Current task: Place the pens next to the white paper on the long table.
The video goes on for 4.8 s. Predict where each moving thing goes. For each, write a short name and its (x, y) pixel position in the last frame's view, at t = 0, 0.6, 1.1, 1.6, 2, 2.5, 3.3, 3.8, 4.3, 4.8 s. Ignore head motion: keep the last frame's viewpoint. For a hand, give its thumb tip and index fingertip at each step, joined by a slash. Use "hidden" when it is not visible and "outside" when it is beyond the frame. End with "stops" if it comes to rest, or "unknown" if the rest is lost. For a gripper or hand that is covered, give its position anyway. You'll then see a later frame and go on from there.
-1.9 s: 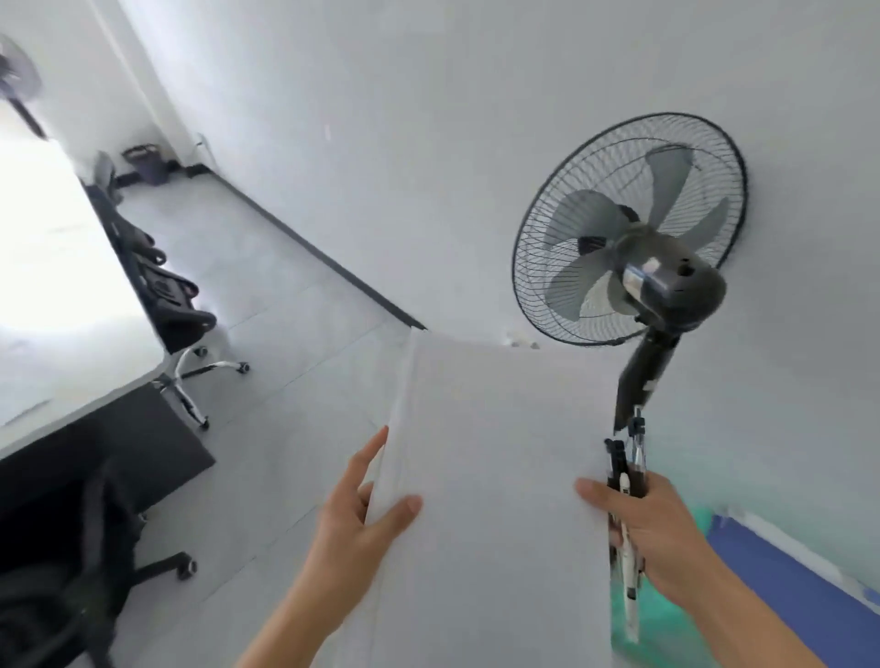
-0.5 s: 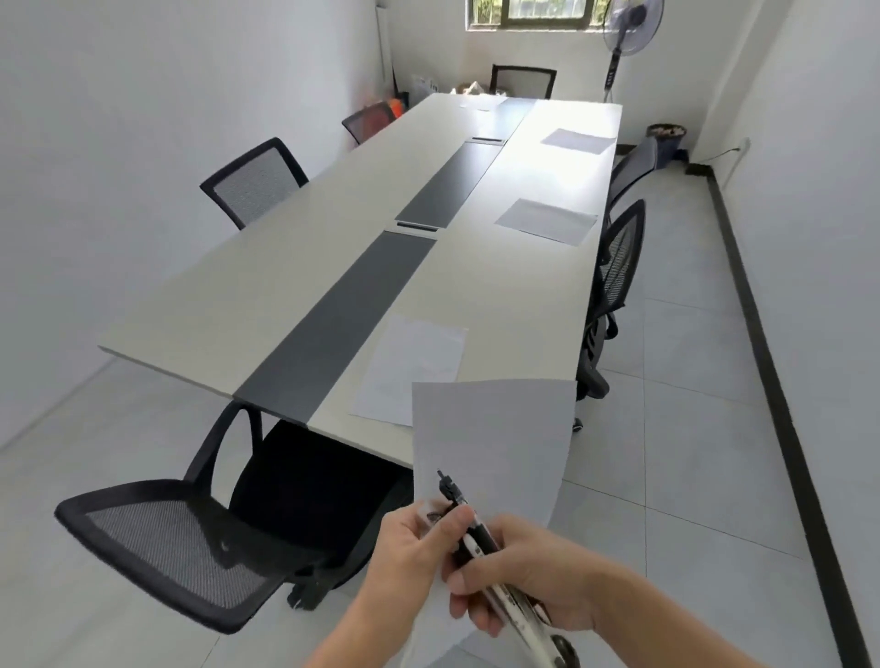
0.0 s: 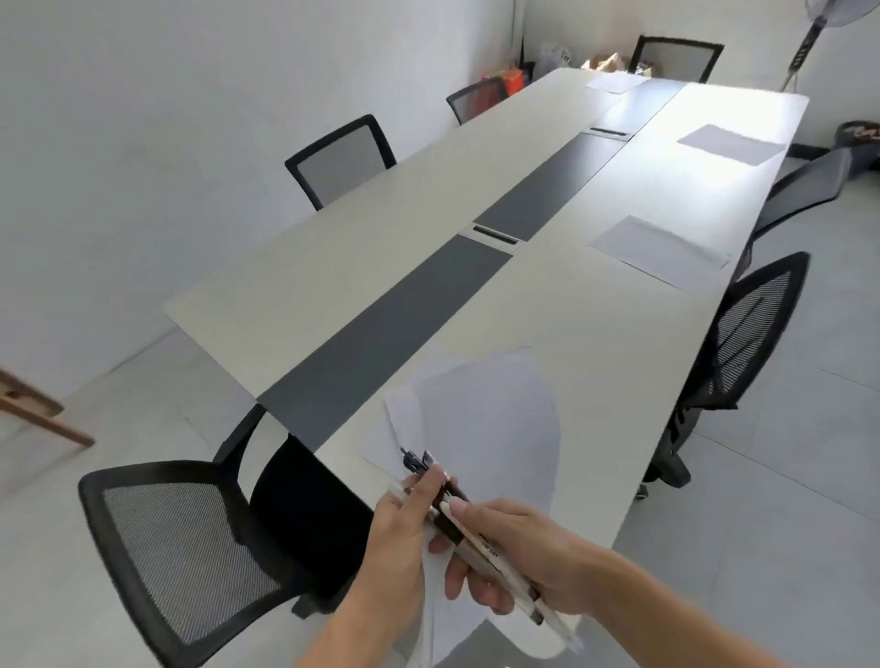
white paper stack: (484, 448) (438, 374) (385, 371) (345, 371) (396, 361) (647, 425) outside outside outside (823, 154)
slim black-capped pen: hidden (426, 389) (440, 378) (544, 437) stops
black and white click pen: hidden hidden hidden hidden hidden (643, 456) outside outside outside (841, 171)
white and orange pen: (495, 565) (407, 411) (404, 411) (371, 403) (425, 402) (650, 512) outside outside outside (849, 160)
left hand: (444, 468)/(461, 497) (402, 371)/(404, 403) (381, 366)/(373, 369) (342, 357)/(337, 358) (403, 352)/(398, 356) (660, 469)/(640, 474) outside outside outside (817, 146)/(823, 157)
right hand: (445, 501)/(436, 552) (409, 396)/(408, 420) (426, 382)/(416, 400) (541, 443)/(547, 450) (513, 381)/(513, 386) (628, 555)/(636, 538) outside outside outside (852, 185)/(847, 188)

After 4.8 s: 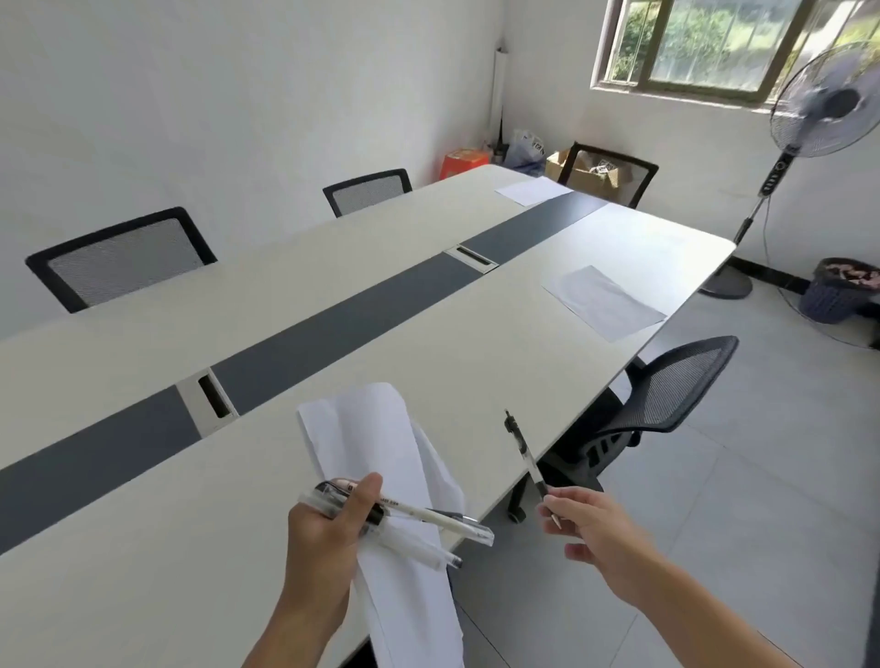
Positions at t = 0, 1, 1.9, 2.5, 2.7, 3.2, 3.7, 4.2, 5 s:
white paper stack: (382, 496) (356, 415) (593, 384) outside (854, 336) (816, 241) (785, 223) (709, 231) (708, 195)
black and white click pen: (532, 468) (484, 417) (491, 418) stops
white and orange pen: (429, 516) (394, 435) (626, 441) outside outside (879, 304) (813, 262) (687, 234) (660, 263)
clear pen with black cap and grip: hidden hidden hidden outside (860, 347) (822, 248) (793, 228) (727, 239) (723, 199)
clear black-capped gel pen: hidden hidden hidden outside (857, 358) (824, 256) (798, 233) (734, 243) (729, 202)
left hand: (384, 473)/(372, 506) (354, 407)/(352, 437) (618, 395)/(602, 425) (855, 371)/(852, 382) (841, 321)/(831, 332) (802, 235)/(812, 237) (773, 217)/(783, 224) (708, 233)/(722, 236) (706, 192)/(713, 197)
right hand: (545, 499)/(541, 499) (493, 434)/(499, 429) (651, 458)/(637, 455) outside outside outside (835, 267)/(834, 273) (704, 232)/(703, 237) (690, 231)/(685, 235)

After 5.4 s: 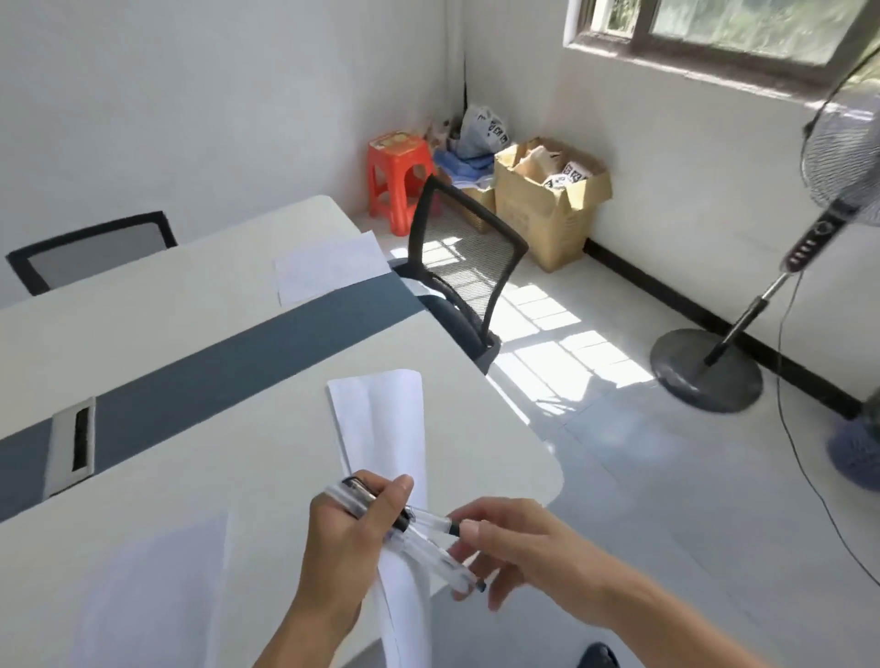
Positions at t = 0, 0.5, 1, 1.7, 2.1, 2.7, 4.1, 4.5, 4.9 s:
white paper stack: (388, 468) (711, 369) (647, 205) (566, 132) (492, 155) (417, 166) (365, 92) (317, 74) (280, 62)
clear pen with black cap and grip: (426, 519) (712, 396) (667, 227) (590, 143) (500, 144) (357, 178) hidden (316, 231) (316, 231)
clear black-capped gel pen: (426, 547) (710, 404) (659, 229) (576, 141) (502, 160) (428, 166) (387, 94) (341, 79) (297, 66)
translucent white pen: hidden hidden hidden (570, 142) (499, 162) (430, 168) (389, 95) (343, 80) (297, 67)
left hand: (409, 480)/(400, 513) (706, 361)/(691, 365) (655, 193)/(648, 226) (557, 125)/(562, 137) (475, 150)/(486, 158) (402, 168)/(413, 168) (362, 92)/(376, 93) (320, 79)/(333, 75) (280, 57)/(289, 73)
right hand: (457, 523)/(443, 536) (724, 410)/(739, 430) (674, 236)/(677, 246) (601, 140)/(604, 152) (512, 139)/(517, 146) (373, 174)/(374, 173) (374, 120)/(371, 148) (341, 97)/(344, 124) (291, 100)/(291, 122)

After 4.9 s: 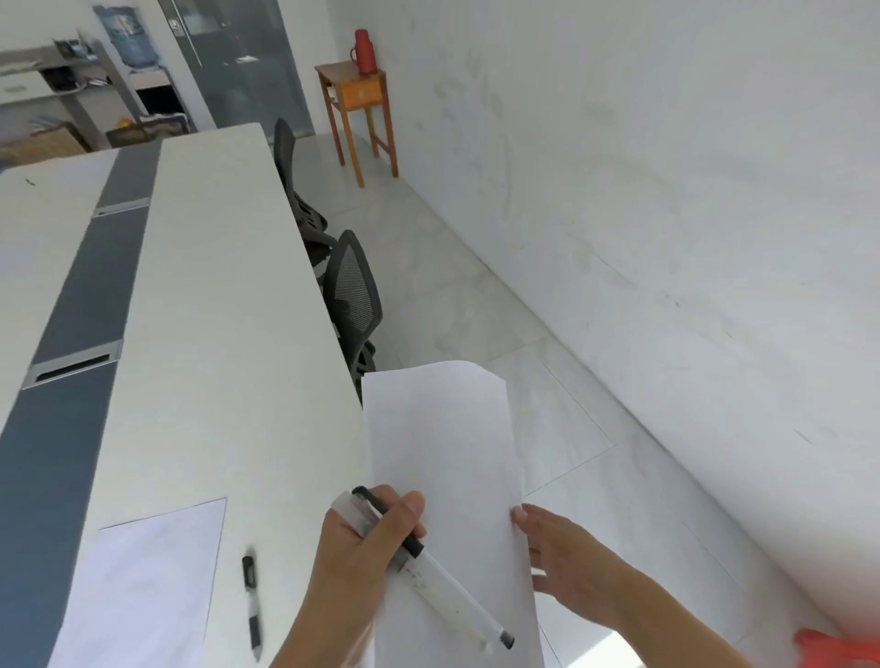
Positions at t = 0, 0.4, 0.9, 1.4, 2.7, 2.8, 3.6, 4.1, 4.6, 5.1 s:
white paper stack: (447, 496) (459, 311) (405, 195) (328, 176) (267, 215) (268, 210) (292, 148) (291, 117) (280, 147) (260, 166)
white paper sheet: hidden hidden (467, 208) (390, 206) (259, 259) (260, 259) (249, 244) (242, 235) stops
clear black-capped gel pen: (437, 572) (422, 363) (437, 256) (350, 224) (286, 219) (290, 214) (304, 169) (302, 143) (232, 156) (257, 233)
translucent white pen: (418, 576) (412, 353) (431, 240) (343, 208) (288, 221) (292, 216) (301, 158) (301, 132) (286, 156) (278, 174)
left hand: (419, 502)/(409, 535) (416, 313)/(411, 333) (423, 222)/(429, 225) (332, 190)/(337, 207) (261, 227)/(275, 223) (264, 222)/(277, 218) (278, 155)/(291, 153) (278, 123)/(290, 131) (260, 150)/(271, 159) (253, 177)/(262, 176)
right hand: (507, 517)/(486, 514) (514, 320)/(506, 339) (501, 220)/(492, 226) (406, 199)/(407, 209) (267, 243)/(272, 240) (267, 242)/(272, 241) (310, 154)/(307, 171) (311, 125)/(310, 131) (255, 145)/(260, 151) (271, 222)/(273, 223)

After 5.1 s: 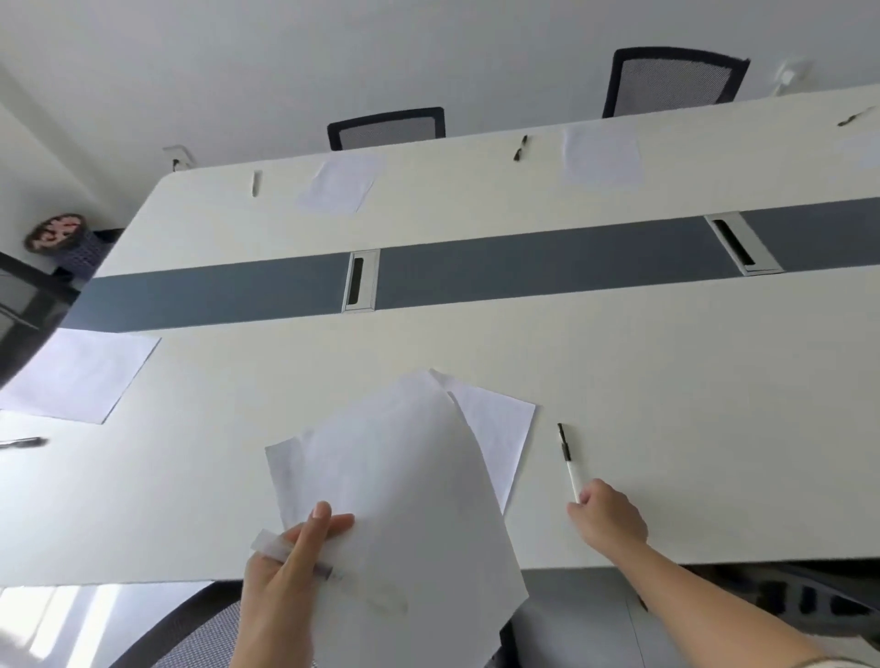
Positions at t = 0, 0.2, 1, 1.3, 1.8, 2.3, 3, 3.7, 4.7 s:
white paper stack: (399, 523) (436, 488) outside outside outside outside outside outside outside
clear black-capped gel pen: (571, 468) (579, 466) (606, 459) stops
translucent white pen: (330, 574) (376, 537) outside outside outside (872, 404) outside outside outside
left hand: (326, 500)/(356, 523) (383, 466)/(403, 494) outside outside outside outside outside/(866, 445) outside outside/(879, 453)
right hand: (578, 505)/(584, 508) (572, 474)/(583, 485) outside outside outside outside outside outside outside

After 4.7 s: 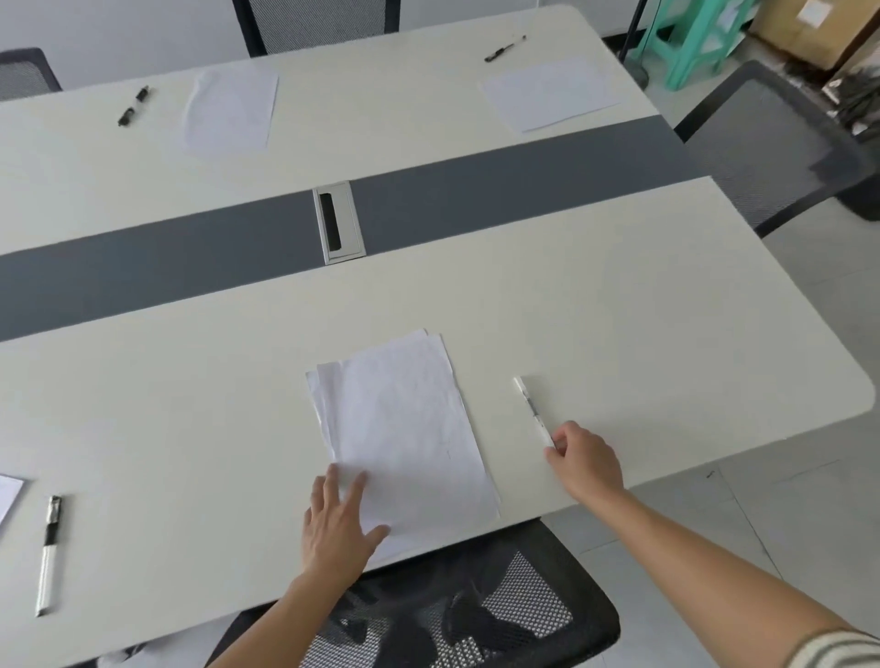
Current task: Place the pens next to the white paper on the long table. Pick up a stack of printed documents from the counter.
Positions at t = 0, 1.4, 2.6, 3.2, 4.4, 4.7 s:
left hand: (391, 520)/(364, 466) outside outside outside outside outside
right hand: (552, 448)/(557, 445) outside outside outside outside outside

